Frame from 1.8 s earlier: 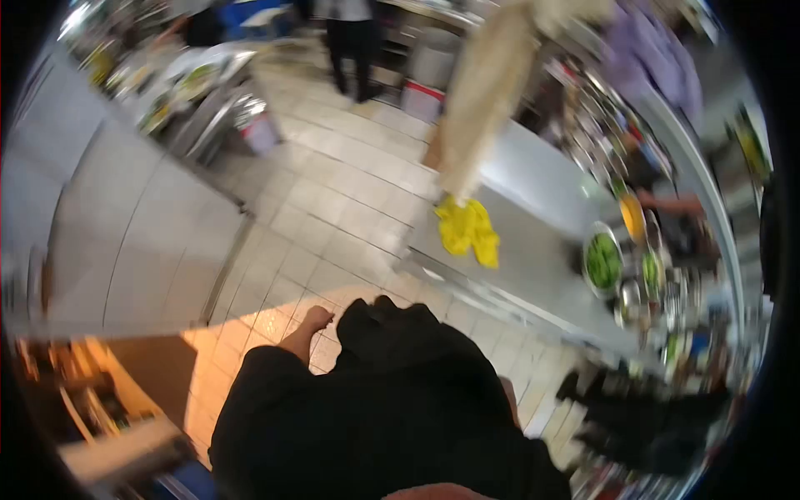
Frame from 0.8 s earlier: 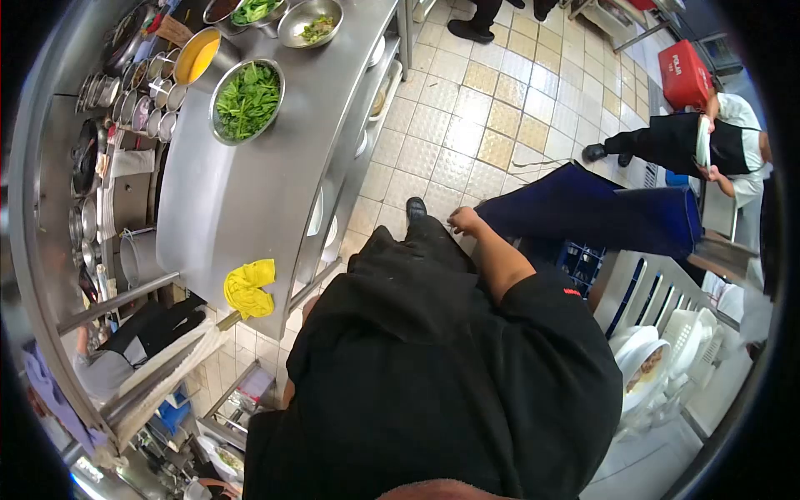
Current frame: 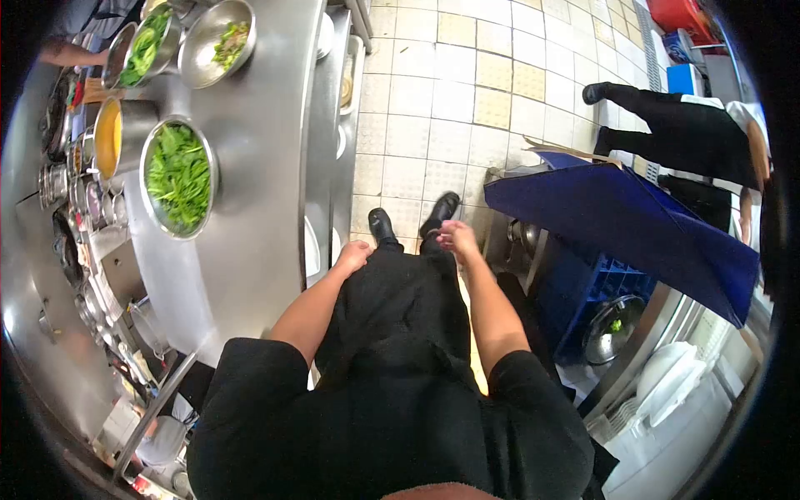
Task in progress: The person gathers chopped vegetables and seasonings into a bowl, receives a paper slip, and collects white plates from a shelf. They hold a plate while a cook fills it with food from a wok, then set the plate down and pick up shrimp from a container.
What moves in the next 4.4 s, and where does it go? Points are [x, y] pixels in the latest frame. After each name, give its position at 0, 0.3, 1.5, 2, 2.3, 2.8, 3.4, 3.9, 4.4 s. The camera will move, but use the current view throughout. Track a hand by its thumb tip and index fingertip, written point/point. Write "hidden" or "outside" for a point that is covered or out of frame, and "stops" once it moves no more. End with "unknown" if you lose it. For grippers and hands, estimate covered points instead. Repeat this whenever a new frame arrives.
white round plate: [340, 141] [340, 141] [332, 142] [401, 163] [416, 166] [413, 173] [443, 188] [453, 224] [408, 257]
white round plate: hidden hidden hidden [326, 140] [326, 140] [318, 142] [337, 164] [402, 204] [375, 262]
left hand: [373, 249]/[370, 247] [372, 205]/[371, 204] [318, 166]/[317, 167] [376, 193]/[370, 186] [326, 163]/[332, 171] [314, 164]/[314, 165] [334, 185]/[334, 180] [385, 223]/[383, 213] [351, 255]/[355, 242]
right hand: [445, 225]/[443, 224] [419, 218]/[417, 219] [421, 176]/[417, 177] [419, 177]/[416, 172] [430, 191]/[428, 177] [428, 196]/[425, 181] [444, 209]/[443, 192] [463, 243]/[464, 222] [452, 234]/[446, 216]

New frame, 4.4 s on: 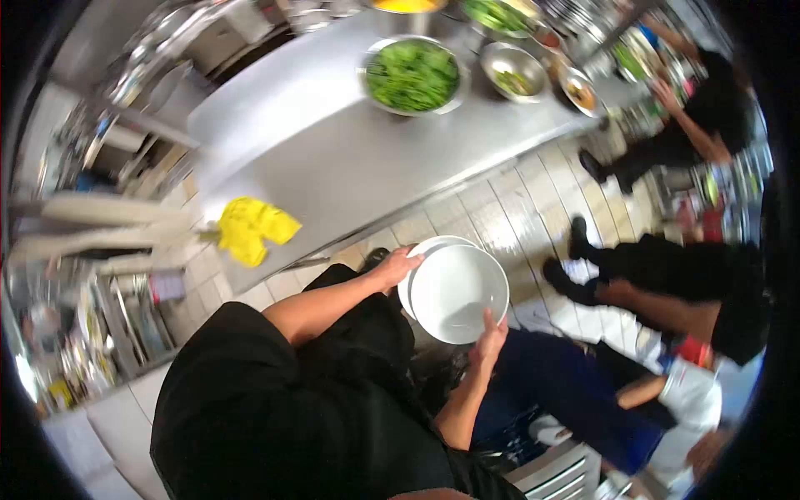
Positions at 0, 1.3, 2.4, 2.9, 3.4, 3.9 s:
white round plate: [459, 294] [145, 333] [105, 346] [93, 341] stops
left hand: [424, 255]/[428, 252] [143, 353]/[138, 334] [115, 364]/[115, 356] [100, 359]/[98, 347] stops
right hand: [487, 310]/[490, 300] [142, 321]/[146, 306] [89, 331]/[96, 328] [81, 328]/[86, 320] stops

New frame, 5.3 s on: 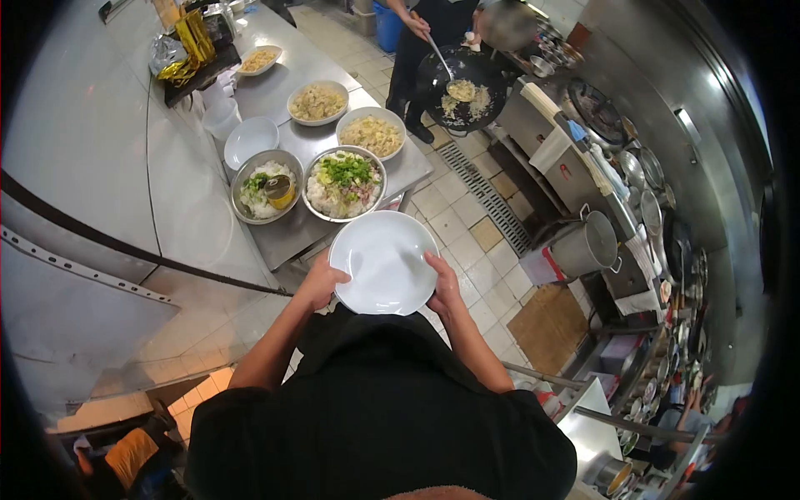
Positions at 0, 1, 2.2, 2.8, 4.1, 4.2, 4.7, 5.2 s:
white round plate: [384, 264] [373, 268] [349, 275] [363, 274] [369, 273] [369, 273] [364, 272] [359, 270]
left hand: [348, 280]/[355, 249] [338, 286]/[343, 252] [314, 301]/[313, 266] [328, 299]/[327, 261] [334, 295]/[334, 262] [333, 297]/[334, 262] [329, 293]/[329, 258] [324, 289]/[325, 256]
right hand: [427, 253]/[418, 243] [416, 257]/[406, 249] [388, 258]/[376, 252] [400, 274]/[389, 263] [406, 275]/[394, 266] [405, 275]/[393, 266] [400, 273]/[390, 265] [394, 271]/[383, 263]

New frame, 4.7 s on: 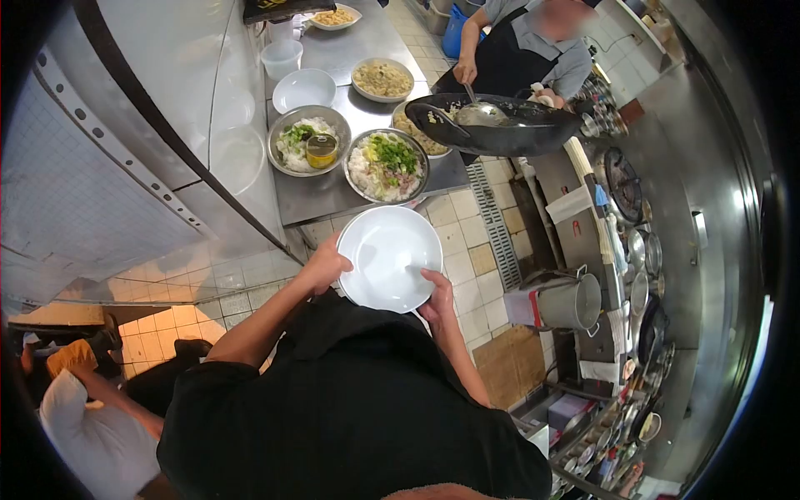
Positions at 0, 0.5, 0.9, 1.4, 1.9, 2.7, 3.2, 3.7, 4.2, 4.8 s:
white round plate: [390, 259] [386, 255] [384, 255] [377, 248] [359, 228] [346, 174] [350, 155] [351, 143] [360, 110] [394, 93]
white dish of fried rice: [418, 130] [418, 130] [418, 130] [418, 130] [418, 130] [426, 124] [412, 109] [380, 82] [362, 72] [362, 72]
left hand: [350, 269]/[359, 233] [347, 263]/[356, 231] [345, 262]/[355, 231] [337, 255]/[349, 220] [319, 237]/[330, 208] [320, 196]/[320, 186] [331, 180]/[324, 169] [335, 169]/[327, 159] [343, 129]/[334, 121] [375, 102]/[373, 98]
right hand: [424, 271]/[413, 260] [420, 268]/[408, 256] [417, 268]/[406, 257] [412, 263]/[399, 252] [407, 235]/[390, 229] [450, 145]/[448, 142] [433, 129]/[432, 124] [398, 97]/[398, 94] [414, 96]/[409, 98] [427, 172]/[430, 175]

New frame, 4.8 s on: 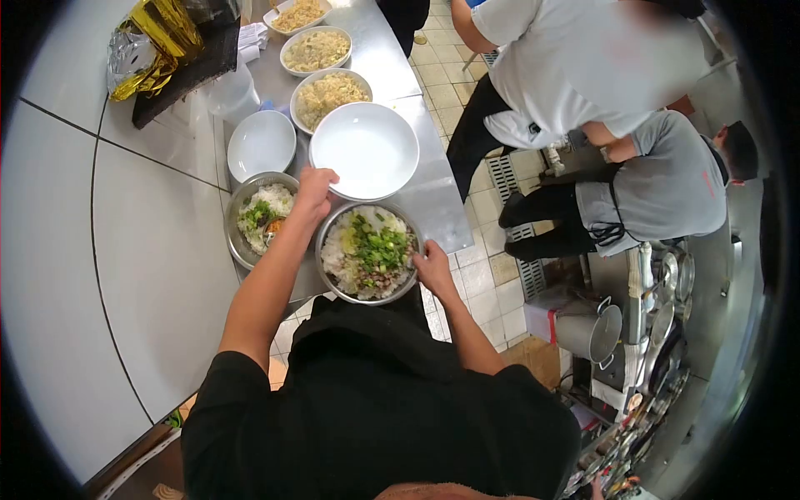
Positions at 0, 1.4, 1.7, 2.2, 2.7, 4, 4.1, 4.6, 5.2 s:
steel bowl of rice and chopped scallions: [369, 251] [422, 227] [407, 240] [392, 255] [399, 271] [439, 320] [439, 320] hidden hidden
left hand: [336, 176]/[336, 162] [349, 200]/[352, 202] [354, 196]/[341, 195] [413, 280]/[420, 273] [362, 235]/[363, 224] [448, 402]/[464, 398] [441, 437]/[455, 435] outside outside
right hand: [415, 255]/[421, 253] [451, 255]/[451, 248] [435, 273]/[435, 265] [407, 286]/[408, 282] [400, 288]/[403, 284] [426, 466]/[427, 461] outside outside outside

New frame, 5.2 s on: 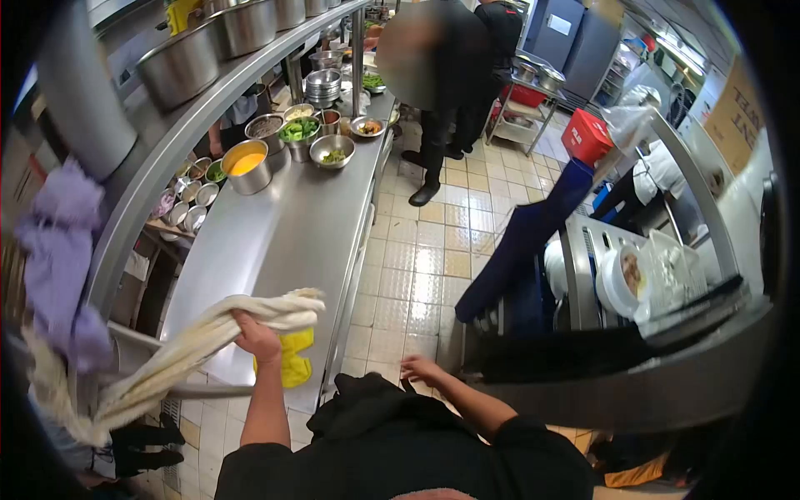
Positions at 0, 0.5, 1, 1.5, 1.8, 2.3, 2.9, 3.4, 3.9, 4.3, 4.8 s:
long cream towel: [181, 356] [192, 268] [361, 123] [361, 123] [361, 123] hidden hidden hidden hidden hidden hidden
left hand: [232, 311]/[230, 299] [249, 196]/[248, 198] [317, 51]/[302, 50] [311, 37]/[310, 44] [317, 33]/[306, 40] [338, 79]/[328, 82] [510, 140]/[509, 141] [510, 165]/[503, 163] [573, 147]/[570, 148] [572, 153]/[570, 155] [583, 170]/[581, 171]
right hand: [401, 364]/[400, 364] [443, 285]/[441, 288] [454, 220]/[450, 226] [473, 220]/[474, 224] [478, 187]/[476, 192] [484, 183]/[486, 189] [551, 179]/[548, 182] [584, 216]/[584, 217] [602, 188]/[602, 190] [611, 161]/[610, 163] [615, 195]/[615, 196]

